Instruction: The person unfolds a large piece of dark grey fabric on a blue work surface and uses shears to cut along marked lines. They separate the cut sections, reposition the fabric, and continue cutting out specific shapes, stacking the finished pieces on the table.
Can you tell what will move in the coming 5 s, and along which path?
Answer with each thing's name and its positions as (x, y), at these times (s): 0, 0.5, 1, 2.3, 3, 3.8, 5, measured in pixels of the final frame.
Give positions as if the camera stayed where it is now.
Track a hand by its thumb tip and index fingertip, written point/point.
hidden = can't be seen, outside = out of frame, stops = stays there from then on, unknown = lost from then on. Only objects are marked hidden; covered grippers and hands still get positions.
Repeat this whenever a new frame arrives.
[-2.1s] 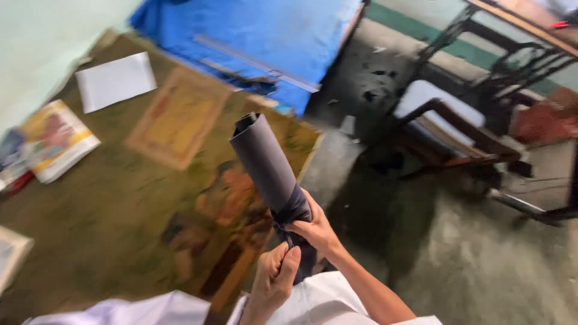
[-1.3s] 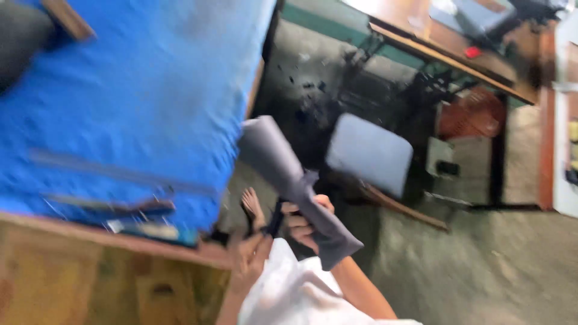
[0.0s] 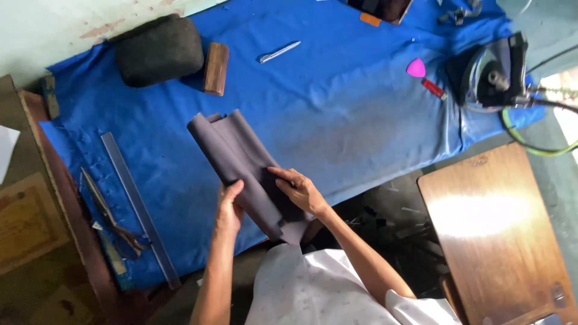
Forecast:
large dark grey fabric: (246, 173) (232, 165) (258, 168) (211, 174) stops
light grey fabric pieces: hidden hidden (264, 151) (244, 166) (84, 240) (81, 234) (81, 234)
small dark grey fabric pieces: hidden hidden hidden (243, 206) (226, 165) (268, 156) (273, 133)
left hand: (242, 179)/(237, 169) (237, 177)/(207, 174) (223, 186)/(219, 187) (203, 210)/(200, 205) (49, 251)/(59, 232) (164, 231)/(165, 225) (182, 230)/(185, 225)
right hand: (276, 182)/(270, 168) (246, 184)/(250, 163) (300, 155)/(309, 156) (253, 167)/(262, 170) (230, 179)/(240, 178) (290, 162)/(285, 154) (283, 143)/(286, 142)

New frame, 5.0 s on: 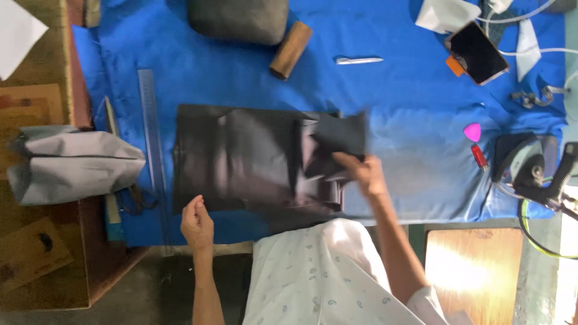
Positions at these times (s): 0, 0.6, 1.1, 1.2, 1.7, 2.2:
large dark grey fabric: (257, 162) (257, 162) (270, 161) (272, 160) (329, 175) (329, 178)
small dark grey fabric pieces: (336, 146) (451, 187) (456, 180) stops
left hand: (198, 203)/(201, 197) (200, 209)/(197, 201) (199, 177)/(172, 178) (203, 177)/(185, 181) (270, 222)/(245, 217) (319, 230)/(317, 215)
right hand: (336, 157)/(337, 155) (456, 197)/(470, 199) (329, 181)/(341, 187) (334, 181)/(345, 189) (390, 175)/(404, 164) (393, 183)/(400, 182)

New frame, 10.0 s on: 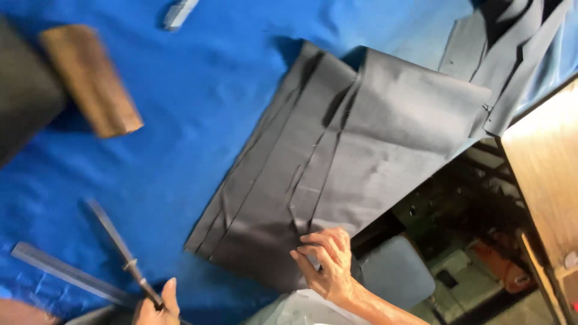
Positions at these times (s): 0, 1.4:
large dark grey fabric: (330, 162) (309, 173)
metal tailor's shears: (131, 264) (122, 282)
left hand: (171, 281)/(164, 305) (241, 251)/(238, 257)
right hand: (294, 251)/(301, 254) (351, 212)/(348, 208)

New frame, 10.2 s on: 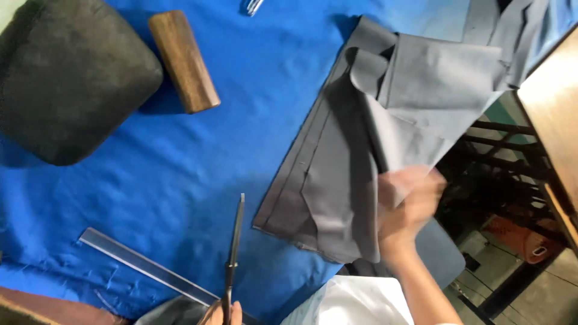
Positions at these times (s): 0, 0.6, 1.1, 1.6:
large dark grey fabric: (370, 144) (371, 141) (375, 139) (380, 133)
metal tailor's shears: (231, 265) (233, 269) (241, 259) (244, 242)
left hand: (233, 306)/(239, 303) (231, 304)/(225, 305) (237, 289)/(232, 298) (237, 275)/(238, 279)
right hand: (400, 184)/(385, 187) (267, 217)/(269, 216) (271, 213)/(272, 214) (273, 209)/(274, 211)

